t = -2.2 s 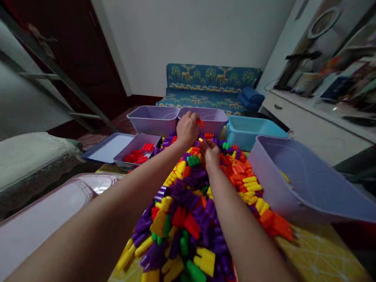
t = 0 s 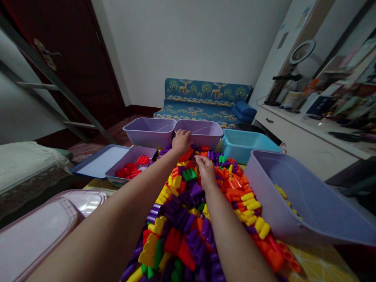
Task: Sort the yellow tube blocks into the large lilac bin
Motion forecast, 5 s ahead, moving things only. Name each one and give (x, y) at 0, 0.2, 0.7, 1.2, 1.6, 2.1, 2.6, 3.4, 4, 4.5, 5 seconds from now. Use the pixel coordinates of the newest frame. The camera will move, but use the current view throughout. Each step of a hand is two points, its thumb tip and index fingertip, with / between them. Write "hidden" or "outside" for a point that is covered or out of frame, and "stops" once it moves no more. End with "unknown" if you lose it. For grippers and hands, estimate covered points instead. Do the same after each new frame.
purple tube block: hidden hidden hidden hidden hidden (181, 167) (173, 123) (169, 129) hidden hidden hidden
green tube block: hidden hidden hidden hidden hidden hidden hidden hidden hidden (205, 165) (198, 170)
left hand: (191, 142)/(191, 132) (193, 153)/(193, 141) (193, 177)/(192, 167) (184, 172)/(187, 164) (182, 172)/(184, 163) (181, 169)/(183, 165) (172, 128)/(171, 123) (173, 132)/(170, 127) (186, 154)/(187, 146) (187, 174)/(191, 166) (188, 176)/(191, 165)
right hand: (196, 156)/(194, 156) (196, 157)/(194, 157) (196, 166)/(192, 163) (186, 179)/(187, 172) (194, 167)/(190, 159) (187, 174)/(182, 163) (185, 175)/(183, 167) (185, 175)/(182, 169) (186, 174)/(182, 169) (199, 164)/(195, 160) (196, 173)/(192, 165)

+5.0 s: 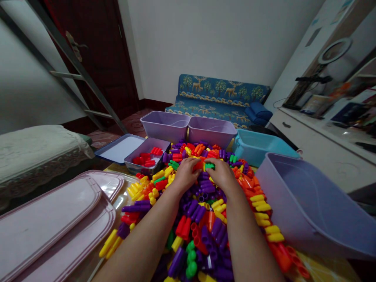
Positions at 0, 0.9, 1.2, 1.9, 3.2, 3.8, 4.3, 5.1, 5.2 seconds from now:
green tube block: (210, 166) (199, 158) (201, 158) (199, 158) (246, 137) hidden hidden hidden hidden
yellow tube block: hidden hidden hidden hidden hidden hidden hidden (213, 166) (228, 155)
left hand: (200, 170)/(203, 160) (197, 162)/(198, 162) (198, 161)/(199, 164) (195, 161)/(198, 161) (223, 171)/(221, 157) (222, 171)/(221, 157) (218, 169)/(220, 160) (205, 176)/(206, 174) (205, 176)/(206, 171)
right hand: (208, 169)/(204, 161) (200, 161)/(198, 157) (201, 161)/(200, 161) (201, 162)/(195, 159) (235, 147)/(241, 138) (227, 153)/(230, 147) (218, 179)/(217, 170) (216, 167)/(213, 166) (230, 157)/(228, 156)

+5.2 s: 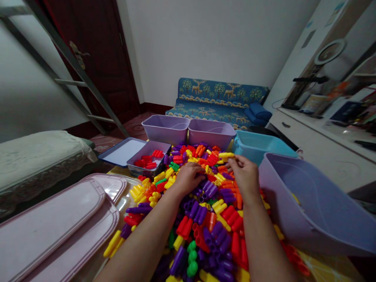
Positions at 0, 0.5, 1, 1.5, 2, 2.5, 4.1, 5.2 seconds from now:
yellow tube block: (227, 156) (293, 166) hidden hidden hidden hidden hidden hidden
left hand: (205, 177)/(206, 173) (205, 177)/(207, 172) (203, 175)/(206, 173) (196, 166)/(199, 164) (196, 170)/(188, 168) (209, 170)/(202, 160) (209, 182)/(206, 165) (201, 162)/(191, 158)
right hand: (229, 158)/(227, 156) (285, 167)/(278, 159) (212, 187)/(213, 179) (215, 170)/(215, 168) (207, 182)/(210, 169) (202, 182)/(201, 165) (205, 175)/(208, 167) (208, 175)/(213, 167)

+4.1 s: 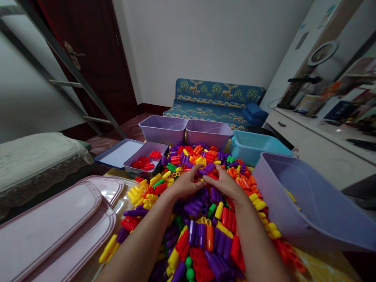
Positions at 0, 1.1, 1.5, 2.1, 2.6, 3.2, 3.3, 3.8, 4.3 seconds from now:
yellow tube block: hidden hidden hidden hidden (207, 187) (265, 151) (290, 159) hidden hidden
left hand: (206, 182)/(204, 166) (199, 162)/(189, 159) (208, 167)/(205, 159) (198, 168)/(199, 159) (210, 181)/(207, 186) (204, 180)/(206, 168) stops
right hand: (203, 176)/(206, 167) (206, 175)/(211, 168) (208, 169)/(211, 158) (212, 173)/(213, 157) (210, 179)/(211, 179) (262, 154)/(260, 151) (284, 161)/(277, 153) (261, 155)/(259, 155) (217, 183)/(215, 175)

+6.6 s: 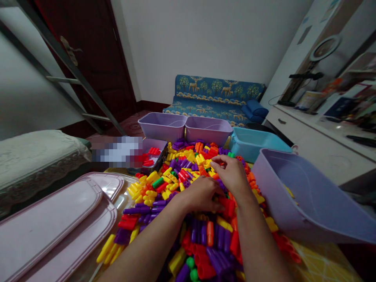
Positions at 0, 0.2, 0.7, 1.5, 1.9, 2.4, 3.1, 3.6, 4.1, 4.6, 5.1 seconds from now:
red tube block: (226, 209) (226, 207) (181, 145) (150, 154) hidden hidden hidden hidden hidden hidden hidden
right hand: (212, 162)/(211, 161) (213, 162)/(212, 161) (215, 160)/(213, 159) (213, 160)/(212, 159) (201, 180)/(197, 171) (202, 179)/(199, 176) (216, 161)/(216, 159) (212, 175)/(212, 168) (202, 182)/(204, 169) (218, 163)/(217, 158) (212, 166)/(212, 163)

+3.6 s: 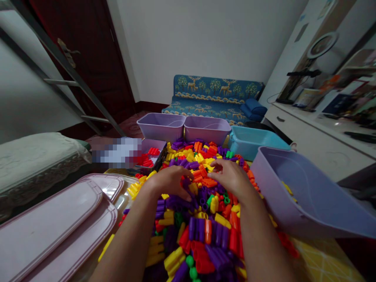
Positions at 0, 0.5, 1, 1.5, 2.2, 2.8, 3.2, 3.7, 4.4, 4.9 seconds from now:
green tube block: hidden hidden hidden (208, 178) (202, 169) (211, 160) (237, 139) hidden hidden hidden
left hand: (190, 197)/(195, 180) (203, 184)/(200, 166) (209, 184)/(207, 179) (202, 181)/(206, 173) (200, 175)/(207, 164) (204, 175)/(205, 158) (204, 177)/(205, 162) (203, 177)/(204, 162) (198, 167)/(198, 158) (198, 172)/(189, 162)
right hand: (211, 174)/(211, 167) (202, 181)/(204, 169) (216, 162)/(216, 157) (211, 165)/(210, 162) (206, 168)/(203, 162) (215, 158)/(214, 154) (237, 141)/(241, 142) (240, 140)/(244, 138) (210, 169)/(216, 167) (205, 167)/(208, 164)

